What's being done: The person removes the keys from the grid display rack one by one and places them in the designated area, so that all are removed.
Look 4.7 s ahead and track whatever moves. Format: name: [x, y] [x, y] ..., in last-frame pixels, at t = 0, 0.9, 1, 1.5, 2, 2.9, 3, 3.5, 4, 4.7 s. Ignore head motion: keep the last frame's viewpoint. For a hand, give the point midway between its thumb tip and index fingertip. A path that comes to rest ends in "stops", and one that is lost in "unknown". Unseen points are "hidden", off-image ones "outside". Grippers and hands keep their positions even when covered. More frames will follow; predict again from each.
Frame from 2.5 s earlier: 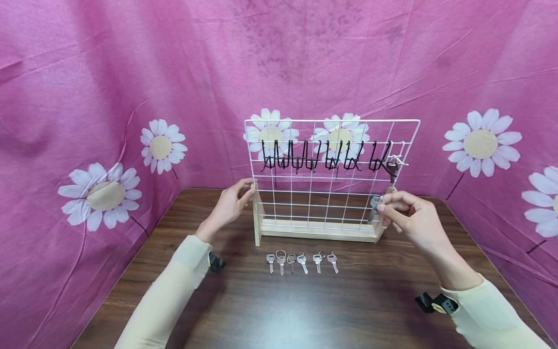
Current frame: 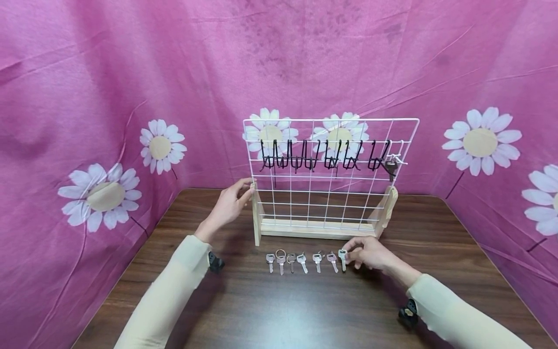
right hand: [352, 258] [355, 261] [355, 261] [359, 252] [367, 234] [385, 208] [387, 205] [398, 192] [402, 180] [403, 171]

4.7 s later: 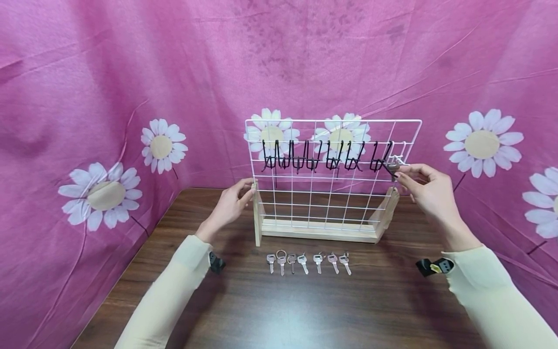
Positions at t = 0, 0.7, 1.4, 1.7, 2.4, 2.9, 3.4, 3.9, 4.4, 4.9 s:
silver key: [392, 171] [391, 172] [396, 177] [400, 179] [403, 180] [397, 190] [390, 203] [381, 216] [374, 227] [367, 239]
right hand: [405, 172] [402, 170] [406, 176] [410, 179] [415, 181] [411, 190] [400, 204] [391, 215] [385, 227] [378, 237]

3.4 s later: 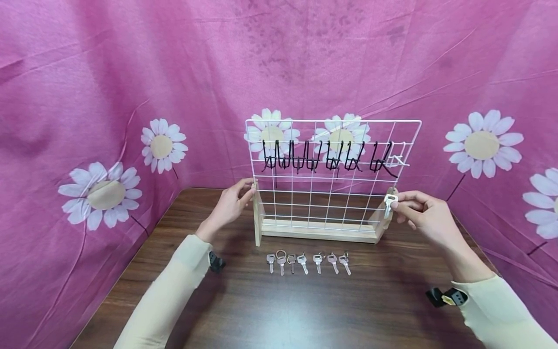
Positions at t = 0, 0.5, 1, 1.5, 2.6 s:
silver key: [390, 204] [381, 216] [374, 227] [366, 239] [359, 260]
right hand: [400, 204] [390, 216] [385, 227] [378, 237] [368, 260]

